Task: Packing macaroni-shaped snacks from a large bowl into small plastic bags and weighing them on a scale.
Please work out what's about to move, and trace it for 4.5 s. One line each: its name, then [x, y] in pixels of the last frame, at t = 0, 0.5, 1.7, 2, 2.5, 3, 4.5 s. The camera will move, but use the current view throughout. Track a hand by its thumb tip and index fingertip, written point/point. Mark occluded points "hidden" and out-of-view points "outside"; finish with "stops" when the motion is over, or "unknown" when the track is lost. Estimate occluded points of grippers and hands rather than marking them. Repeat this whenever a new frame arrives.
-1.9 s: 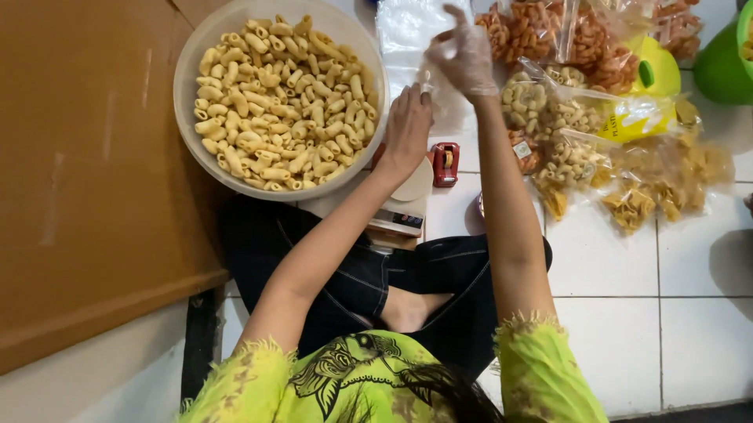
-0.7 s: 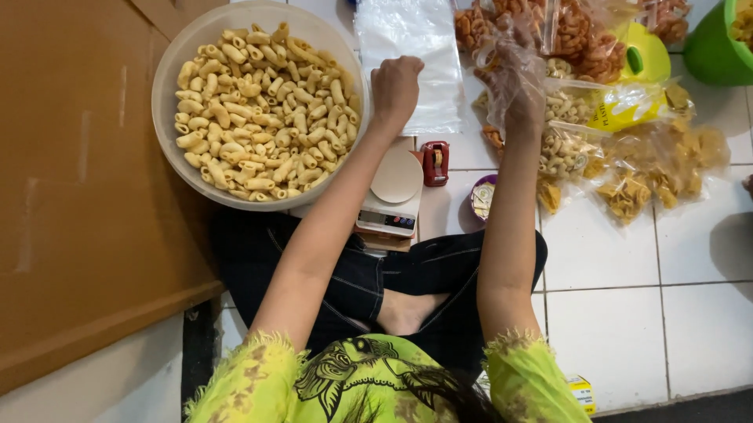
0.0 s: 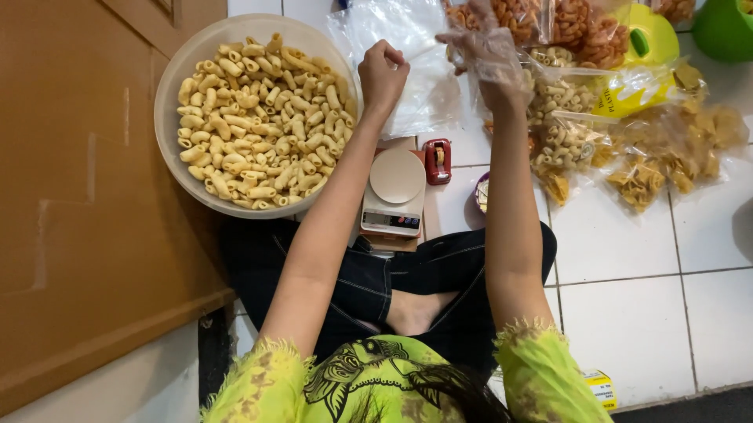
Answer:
small clear plastic bag: [388, 53] [391, 48] [391, 58] [395, 63] [358, 57] [364, 189] [368, 217]
small roll of clear tape: [456, 61] [458, 66] [446, 70] [460, 70] [422, 69] [382, 67] hidden
left hand: [405, 70]/[400, 65] [413, 68]/[415, 70] [399, 46]/[393, 49] [402, 50]/[384, 38] [318, 47]/[314, 57] [337, 162]/[326, 165] [354, 222]/[330, 203]
right hand: [456, 34]/[464, 2] [455, 26]/[453, 26] [425, 62]/[435, 1] [441, 52]/[452, 8] [425, 21]/[414, 2] [429, 72]/[430, 34] [402, 223]/[410, 197]

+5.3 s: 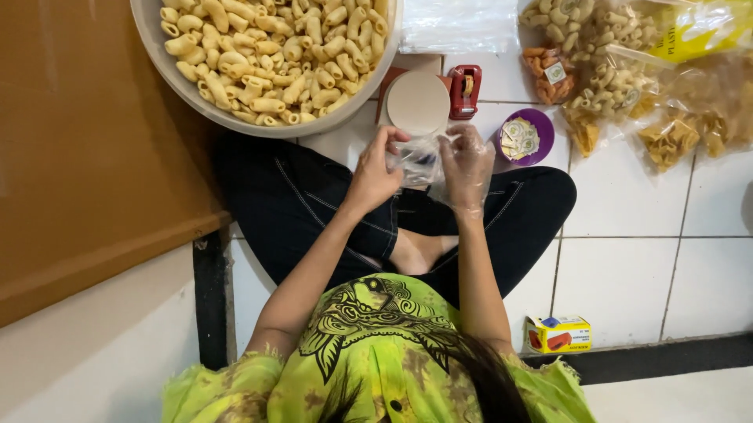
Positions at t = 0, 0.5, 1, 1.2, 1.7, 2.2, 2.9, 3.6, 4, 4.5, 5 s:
small clear plastic bag: [420, 161] [392, 165] [389, 176] [390, 178] [391, 176] [404, 178] [421, 167] [406, 168] [404, 168] [407, 167] [400, 159]
left hand: [397, 170]/[404, 140] [346, 128]/[376, 134] [353, 132]/[379, 131] [340, 135]/[364, 126] [358, 140]/[385, 136] [383, 152]/[378, 132] [378, 148]/[381, 149] [368, 119]/[413, 133] [374, 130]/[414, 137] [378, 140]/[384, 151] [375, 144]/[387, 133]
right hand: [442, 140]/[443, 135] [396, 142]/[409, 137] [429, 170]/[394, 170] [406, 163]/[411, 160] [402, 167]/[394, 160] [414, 170]/[406, 174] [452, 135]/[453, 146] [414, 178]/[417, 165] [415, 182]/[420, 177] [446, 163]/[435, 156] [401, 181]/[406, 177]

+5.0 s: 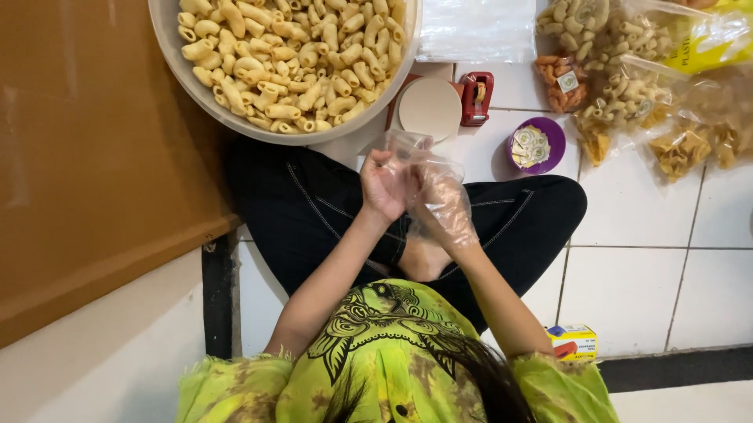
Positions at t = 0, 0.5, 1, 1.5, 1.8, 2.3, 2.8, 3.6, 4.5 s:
small clear plastic bag: [407, 162] [402, 154] [412, 149] [416, 161] [404, 147] [393, 171] [390, 171] [394, 156] [436, 249]
left hand: [382, 147]/[395, 136] [371, 145]/[397, 121] [393, 148]/[399, 128] [402, 138]/[400, 133] [387, 134]/[396, 126] [377, 133]/[389, 130] [370, 132]/[386, 138] [354, 129]/[385, 142] [416, 180]/[462, 167]
right hand: [408, 185]/[413, 180] [383, 203]/[395, 187] [395, 176]/[414, 131] [407, 176]/[416, 140] [416, 175]/[414, 174] [390, 172]/[378, 145] [373, 180]/[370, 148] [401, 208]/[399, 185] [509, 104]/[548, 78]

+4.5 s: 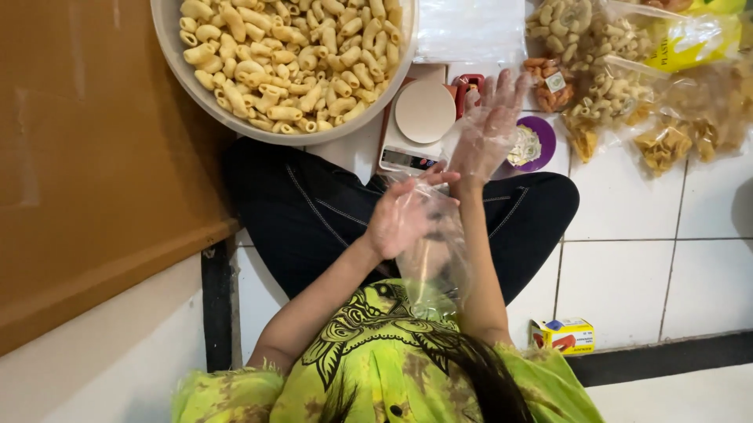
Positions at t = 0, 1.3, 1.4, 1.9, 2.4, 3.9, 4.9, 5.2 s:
small clear plastic bag: [429, 247] [393, 224] [398, 229] [410, 261] [398, 216] [369, 173] [364, 170] [361, 166]
left hand: [407, 179]/[451, 166] [394, 155]/[458, 159] [400, 168]/[461, 173] [420, 197]/[477, 198] [396, 177]/[458, 174] [328, 148]/[357, 145] [329, 141]/[362, 142] [327, 141]/[366, 136]
right hand: [494, 104]/[531, 78] [484, 132]/[533, 83] [530, 125]/[540, 80] [575, 135]/[555, 66] [577, 126]/[556, 64] [291, 53]/outside [326, 19]/[277, 31] [292, 35]/[280, 24]

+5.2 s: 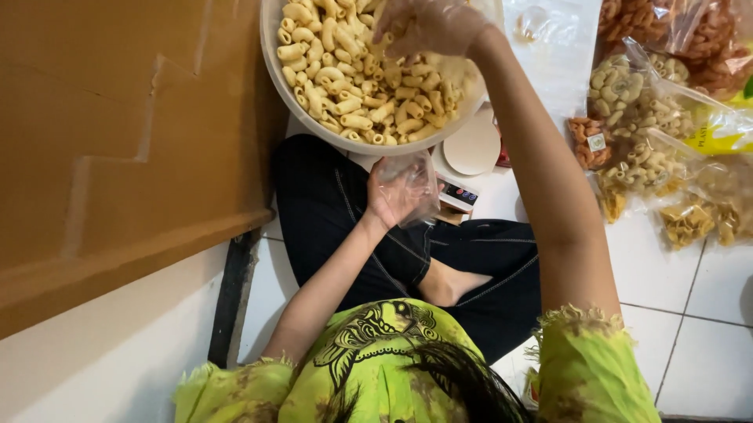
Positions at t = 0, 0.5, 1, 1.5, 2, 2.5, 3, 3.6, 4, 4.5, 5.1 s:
small clear plastic bag: [409, 188] [416, 185] [424, 193] [424, 192] [423, 185] [428, 196] [440, 199] [439, 204] [426, 199] stops
handful of macaroni snacks: [388, 40] [394, 88] [405, 83] [412, 86] [456, 197] [448, 204] [437, 201] [437, 190] [422, 188] stops
left hand: [383, 157]/[419, 160] [387, 170]/[420, 164] [407, 192]/[425, 181] [401, 184]/[426, 184] [394, 180]/[416, 175] [404, 184]/[413, 188] [408, 184]/[414, 176] [401, 170]/[428, 173] [393, 165]/[422, 163] [387, 173]/[413, 174] [385, 176]/[414, 177]
right hand: [387, 56]/[377, 43] [395, 103]/[385, 93] [401, 98]/[390, 87] [412, 105]/[402, 87] [480, 190]/[457, 179] [448, 219]/[430, 201] [449, 213]/[439, 196] [445, 227]/[425, 207] [458, 179]/[437, 161] [397, 95]/[377, 54] [396, 85]/[383, 74]

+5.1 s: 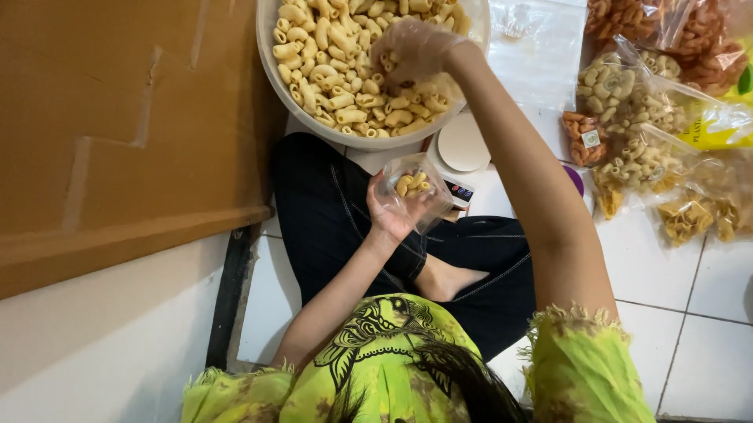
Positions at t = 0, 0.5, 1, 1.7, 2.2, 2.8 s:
handful of macaroni snacks: [389, 63] [397, 39] [420, 99] [424, 187] [418, 181] [413, 179]
right hand: [386, 83]/[374, 72] [378, 57]/[376, 48] [409, 138]/[380, 111] [433, 213]/[416, 168] [446, 155]/[423, 132] [374, 120]/[331, 65]

